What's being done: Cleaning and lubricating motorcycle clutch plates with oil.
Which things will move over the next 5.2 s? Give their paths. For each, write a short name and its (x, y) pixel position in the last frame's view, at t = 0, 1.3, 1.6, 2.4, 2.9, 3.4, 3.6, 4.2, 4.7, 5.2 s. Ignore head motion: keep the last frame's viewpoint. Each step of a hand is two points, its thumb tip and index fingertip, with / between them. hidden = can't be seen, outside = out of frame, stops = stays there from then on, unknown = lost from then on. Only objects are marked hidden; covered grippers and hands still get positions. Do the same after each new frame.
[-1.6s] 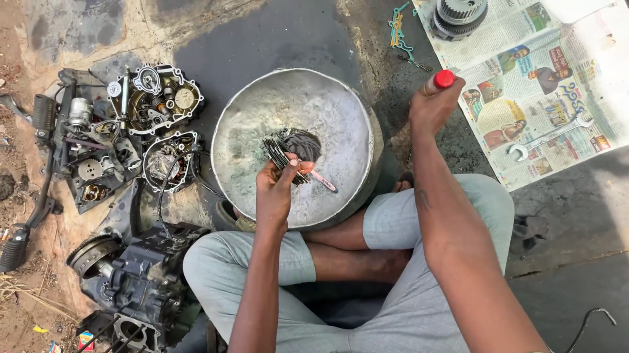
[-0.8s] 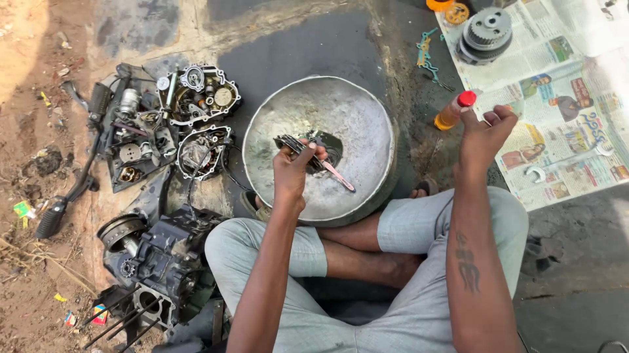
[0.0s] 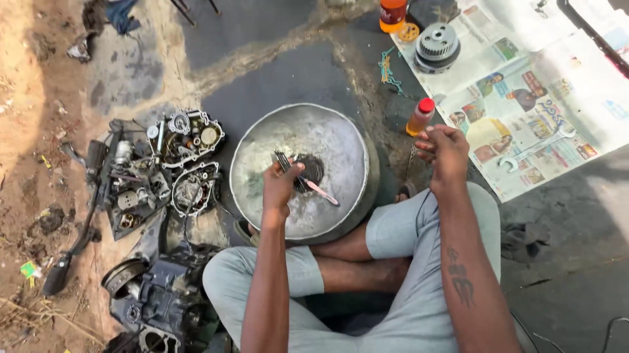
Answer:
stack of clutch plates: (289, 172) (280, 173) (279, 162) (284, 173) (286, 175) (288, 173) (297, 173) (292, 169) (284, 161) (280, 154)
left hand: (300, 167)/(296, 162) (279, 171)/(241, 159) (273, 175)/(258, 149) (278, 181)/(265, 169) (285, 179)/(264, 162) (283, 179)/(259, 161) (293, 177)/(273, 156) (290, 171)/(273, 158) (281, 162)/(268, 152) (278, 157)/(268, 145)
right hand: (433, 131)/(439, 129) (425, 127)/(425, 127) (417, 131)/(418, 131) (434, 153)/(437, 145) (523, 200)/(545, 171) (521, 219)/(528, 220) (523, 214)/(545, 209) (393, 167)/(397, 158) (386, 175)/(392, 168) (387, 171)/(393, 165)

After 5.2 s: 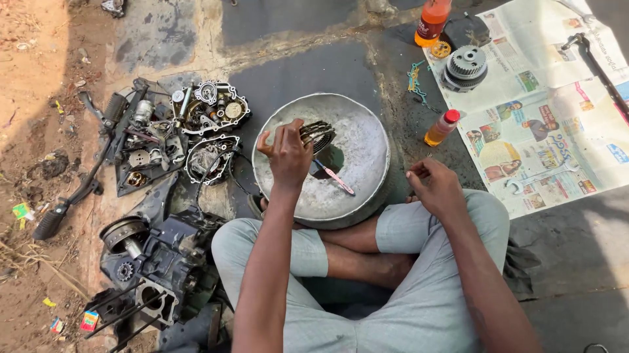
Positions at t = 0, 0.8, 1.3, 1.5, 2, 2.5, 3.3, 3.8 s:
stack of clutch plates: (316, 136) (323, 159) (322, 161) (318, 150) (324, 142) (330, 151) (345, 163) (353, 180)
left hand: (311, 140)/(308, 125) (302, 142)/(305, 126) (299, 141)/(310, 135) (310, 143)/(302, 129) (318, 139)/(303, 109) (330, 145)/(307, 117) (340, 160)/(326, 147) (344, 174)/(337, 160)
right hand: (412, 173)/(418, 170) (409, 172)/(416, 164) (408, 171)/(416, 164) (408, 170)/(415, 165) (383, 169)/(392, 150) (346, 159)/(342, 144) (357, 158)/(355, 157) (358, 159)/(363, 163)

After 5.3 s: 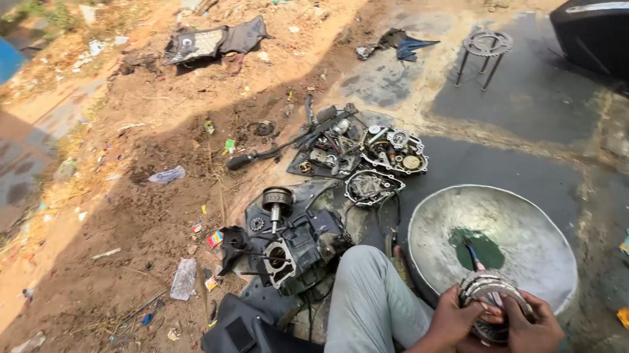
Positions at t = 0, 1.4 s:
stack of clutch plates: (494, 306) (501, 290)
left hand: (481, 303)/(482, 293) (467, 282)/(489, 277)
right hand: (507, 293)/(515, 293) (531, 291)/(522, 278)

